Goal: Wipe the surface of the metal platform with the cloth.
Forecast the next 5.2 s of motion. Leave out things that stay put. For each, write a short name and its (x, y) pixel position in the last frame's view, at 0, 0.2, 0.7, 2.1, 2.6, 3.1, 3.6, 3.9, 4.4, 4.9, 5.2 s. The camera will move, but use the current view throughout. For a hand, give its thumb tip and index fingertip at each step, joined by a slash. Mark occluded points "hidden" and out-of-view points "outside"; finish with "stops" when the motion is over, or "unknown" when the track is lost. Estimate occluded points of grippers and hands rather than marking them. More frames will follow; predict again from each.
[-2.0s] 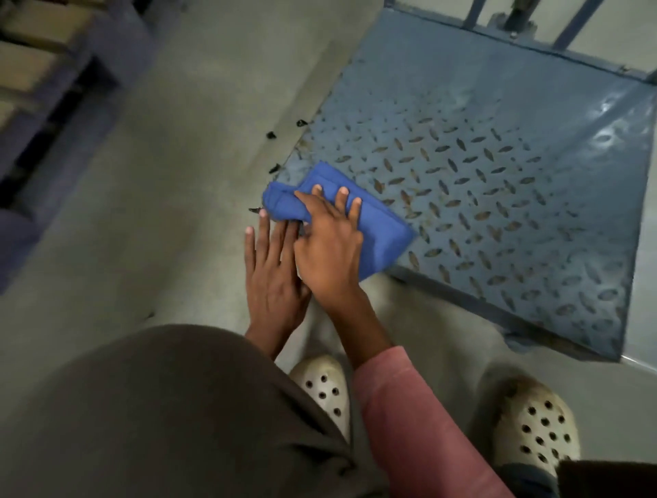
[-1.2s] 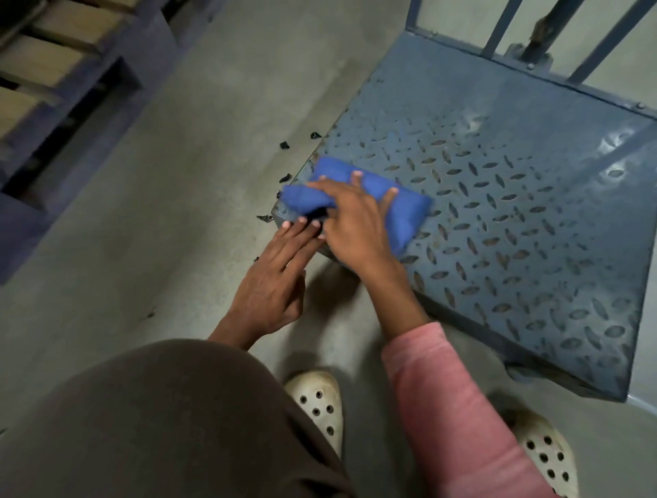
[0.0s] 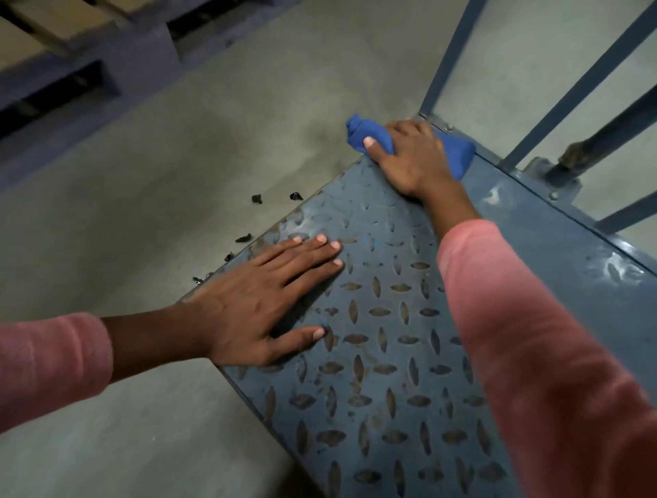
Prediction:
blue cloth: (395, 142) (361, 170) (373, 163) (416, 201) (432, 214) (406, 180) (385, 187) (414, 180) (425, 157) (362, 185) (384, 160)
right hand: (369, 140)/(380, 136) (327, 185)/(333, 181) (367, 175)/(370, 146) (390, 196)/(418, 210) (385, 239)/(397, 211) (357, 173)/(369, 171) (356, 212)/(365, 182) (413, 210)/(406, 181) (423, 187)/(421, 160) (376, 226)/(358, 190) (386, 192)/(372, 160)

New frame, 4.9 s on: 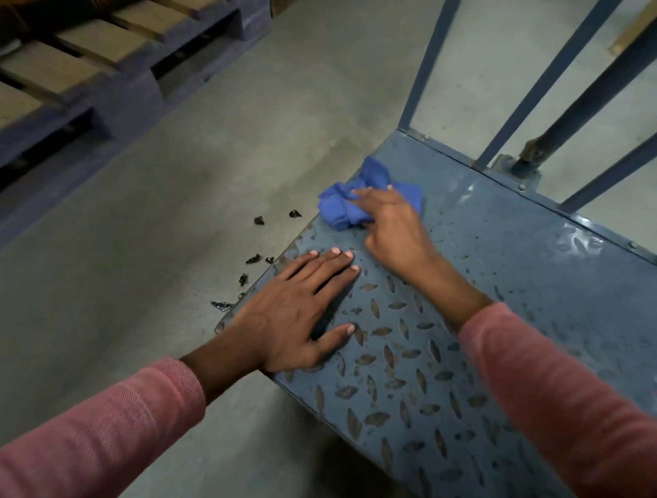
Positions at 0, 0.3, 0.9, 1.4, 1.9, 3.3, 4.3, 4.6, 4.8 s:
blue cloth: (361, 197) (378, 173) (479, 217) (350, 179) (319, 195) (344, 180) (385, 247) (423, 226) (418, 205)
left hand: (354, 323)/(357, 261) (354, 323)/(358, 261) (353, 322)/(356, 261) (354, 323)/(358, 261) (354, 322)/(355, 261) (352, 321)/(355, 261) (341, 323)/(345, 276) (344, 319)/(342, 260) (345, 315)/(341, 257)
right hand: (379, 231)/(359, 202) (383, 201)/(366, 174) (450, 224)/(470, 212) (361, 188)/(354, 200) (332, 215)/(326, 185) (346, 198)/(341, 183) (384, 278)/(380, 255) (400, 244)/(415, 219) (392, 214)/(413, 193)

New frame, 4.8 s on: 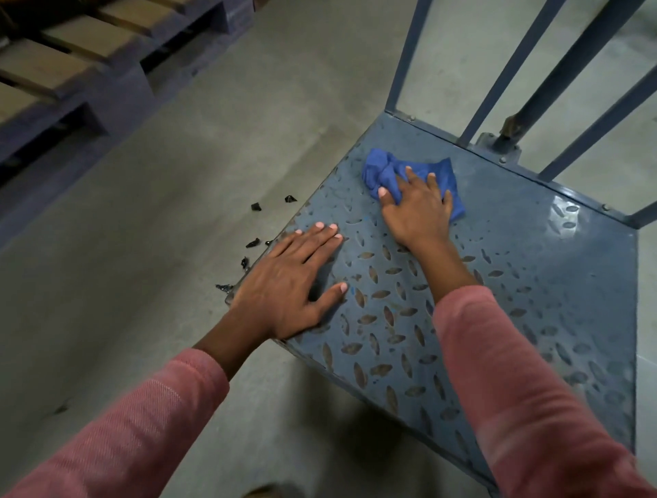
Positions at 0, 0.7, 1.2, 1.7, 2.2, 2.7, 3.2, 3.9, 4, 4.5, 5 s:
blue cloth: (408, 180) (373, 119) (319, 179) (346, 169) (338, 168) (251, 263) (227, 291) (331, 326) (320, 323) (237, 294) (248, 289)
left hand: (346, 280)/(339, 229) (345, 281)/(340, 228) (346, 281)/(339, 233) (345, 281)/(337, 234) (323, 328)/(323, 280) (286, 386)/(308, 340) (282, 397)/(306, 347) (270, 234)/(297, 219) (271, 241)/(302, 221) (257, 225)/(305, 222) (273, 244)/(304, 219)
right hand: (384, 189)/(402, 169) (364, 127)/(370, 119) (314, 183)/(313, 196) (341, 183)/(339, 161) (345, 177)/(343, 181) (259, 277)/(250, 267) (249, 300)/(239, 307) (335, 355)/(329, 315) (325, 355)/(320, 312) (244, 325)/(219, 286) (263, 312)/(229, 276)

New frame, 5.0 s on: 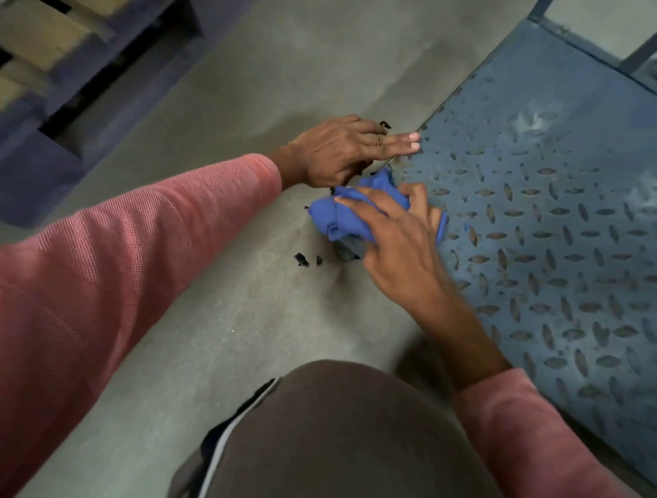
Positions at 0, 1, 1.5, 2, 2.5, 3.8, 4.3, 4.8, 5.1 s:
blue cloth: (361, 211) (351, 229) (342, 215) (367, 243) (400, 260) (546, 372) (528, 364) (568, 398) (615, 425)
left hand: (383, 168)/(422, 143) (364, 172)/(416, 141) (366, 174)/(415, 147) (341, 174)/(411, 147) (354, 166)/(412, 151) (410, 309)/(421, 259) (442, 306)/(462, 255) (470, 356)/(504, 297) (511, 382)/(527, 308)
right hand: (374, 236)/(343, 195) (353, 252)/(324, 224) (349, 238)/(328, 206) (375, 266)/(349, 232) (403, 295)/(398, 246) (526, 391)/(554, 353) (506, 392)/(542, 351) (555, 418)/(583, 385) (584, 431)/(632, 416)

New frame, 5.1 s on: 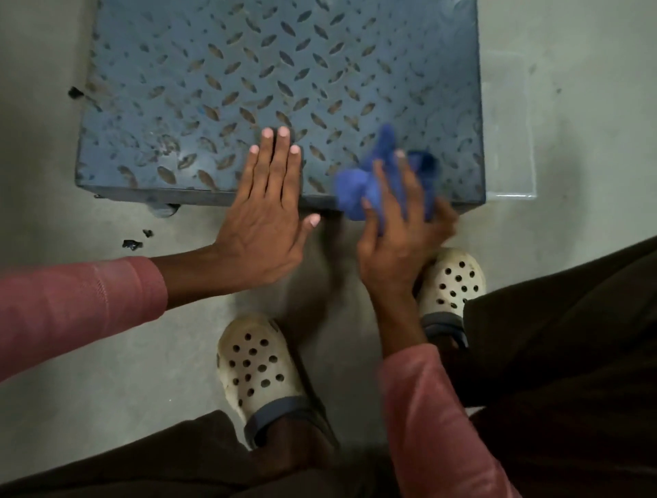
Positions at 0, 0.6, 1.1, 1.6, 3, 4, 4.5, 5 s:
blue cloth: (385, 181) (471, 174) (471, 177) (476, 165) (477, 157) (459, 20) (464, 52) outside
left hand: (317, 207)/(287, 142) (414, 154)/(399, 101) (400, 125)/(383, 69) (414, 144)/(404, 87) (423, 104)/(401, 44) (417, 37)/outside (417, 38)/outside outside
right hand: (375, 201)/(388, 166) (453, 185)/(486, 164) (464, 181)/(484, 168) (488, 166)/(466, 179) (478, 166)/(473, 163) (454, 47)/(458, 26) (458, 82)/(472, 41) outside

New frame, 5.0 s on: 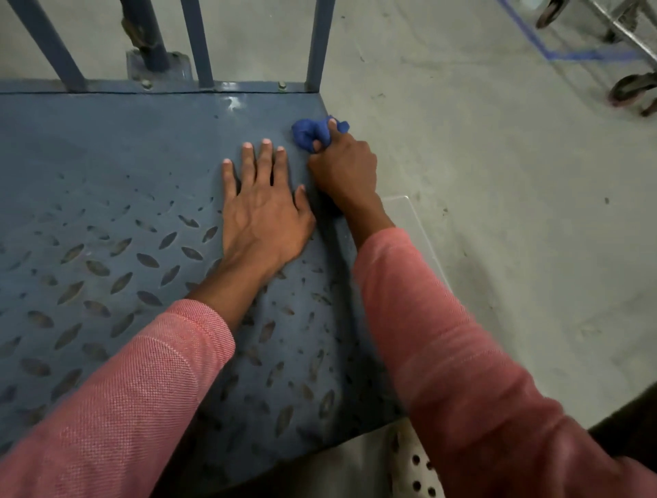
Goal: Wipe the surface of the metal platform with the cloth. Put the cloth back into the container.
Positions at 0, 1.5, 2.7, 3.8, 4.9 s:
blue cloth: (318, 133) (382, 283) (297, 288) (269, 306) (266, 311)
left hand: (298, 185)/(272, 144) (299, 311)/(271, 249) (277, 298)/(250, 295) (254, 325)/(231, 250) (282, 390)/(274, 328)
right hand: (321, 144)/(333, 118) (382, 304)/(393, 267) (303, 312)/(346, 299) (280, 284)/(285, 233) (308, 287)/(251, 276)

